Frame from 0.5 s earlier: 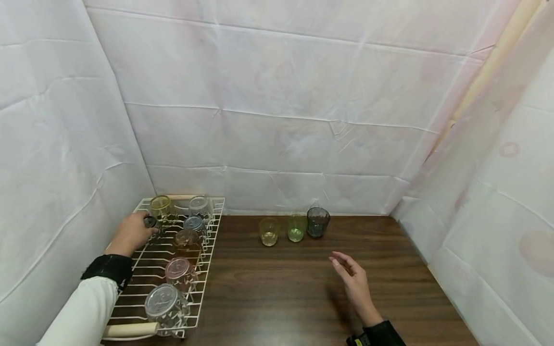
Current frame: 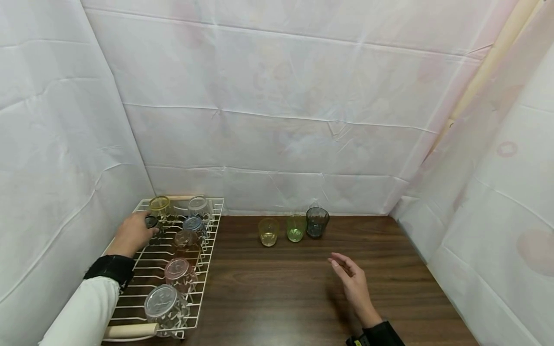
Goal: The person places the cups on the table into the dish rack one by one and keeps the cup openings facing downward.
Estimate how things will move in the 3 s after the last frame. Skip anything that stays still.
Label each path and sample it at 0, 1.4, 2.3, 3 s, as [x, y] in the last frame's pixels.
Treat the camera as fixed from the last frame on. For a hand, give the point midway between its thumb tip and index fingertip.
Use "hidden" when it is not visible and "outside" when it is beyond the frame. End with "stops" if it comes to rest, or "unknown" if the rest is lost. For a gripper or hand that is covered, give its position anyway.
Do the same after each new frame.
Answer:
left hand: [147, 222] [147, 223] [146, 220] [171, 222]
right hand: [333, 259] [331, 263] [329, 258] [323, 245]

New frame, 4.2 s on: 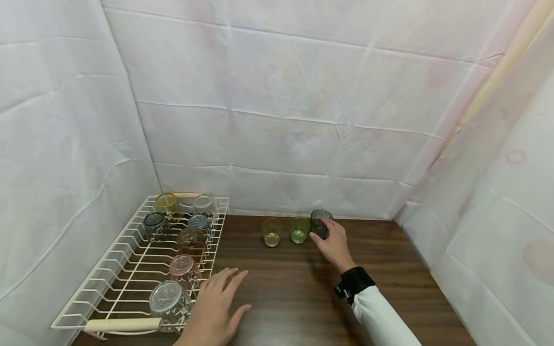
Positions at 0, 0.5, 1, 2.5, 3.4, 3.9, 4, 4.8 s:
large dark gray glass: [320, 223] [319, 222] [318, 221] [321, 228] [323, 235] [321, 234] [320, 233] [303, 247]
left hand: [247, 292] [250, 309] [248, 305] [246, 293] [247, 288] [249, 286] [249, 285] [254, 280]
right hand: [316, 227] [315, 220] [316, 217] [321, 221] [328, 225] [332, 227] [331, 228] [314, 243]

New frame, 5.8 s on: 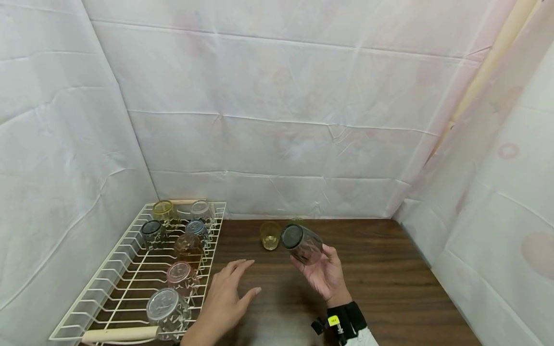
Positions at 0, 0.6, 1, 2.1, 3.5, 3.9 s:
large dark gray glass: [302, 244] [303, 242] [299, 243] [293, 245] [262, 245] [226, 243]
left hand: [254, 277] [256, 273] [270, 258] [288, 240] [261, 239] [222, 237]
right hand: [311, 242] [312, 240] [309, 240] [301, 242] [301, 245] [313, 251]

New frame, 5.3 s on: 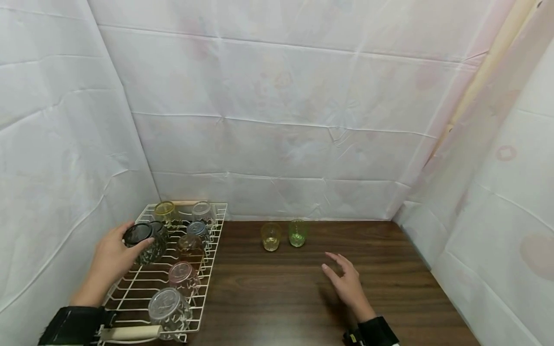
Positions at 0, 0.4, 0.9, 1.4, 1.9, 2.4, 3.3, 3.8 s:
large dark gray glass: [145, 241] [147, 248] [146, 255] stops
left hand: [137, 231] [139, 238] [138, 246] [138, 246] [137, 244] stops

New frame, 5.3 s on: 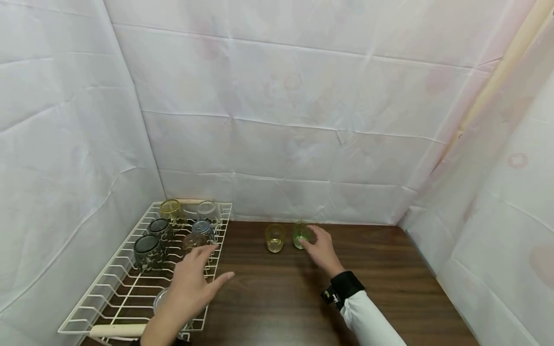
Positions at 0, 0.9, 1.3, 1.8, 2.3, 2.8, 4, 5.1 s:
left hand: [222, 260] [239, 277] [239, 277] [238, 278] [235, 279] [235, 278] [243, 270] [251, 269]
right hand: [303, 234] [299, 228] [300, 228] [300, 232] [299, 238] [305, 235] [315, 239] [318, 237]

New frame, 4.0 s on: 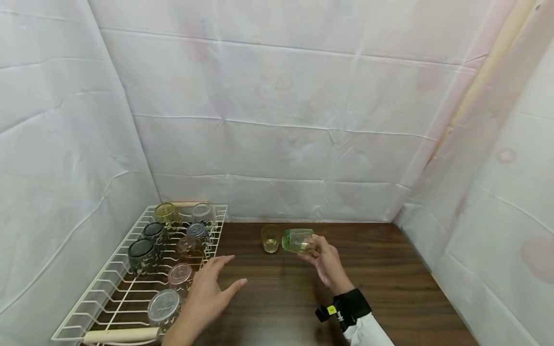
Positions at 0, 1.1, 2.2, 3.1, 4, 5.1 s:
green glass: [298, 240] [305, 238] [302, 240] [293, 245] [290, 248] [267, 245]
left hand: [238, 271] [245, 269] [262, 259] [290, 240] [288, 242] [267, 239]
right hand: [309, 238] [312, 236] [307, 238] [300, 242] [296, 244] [290, 245]

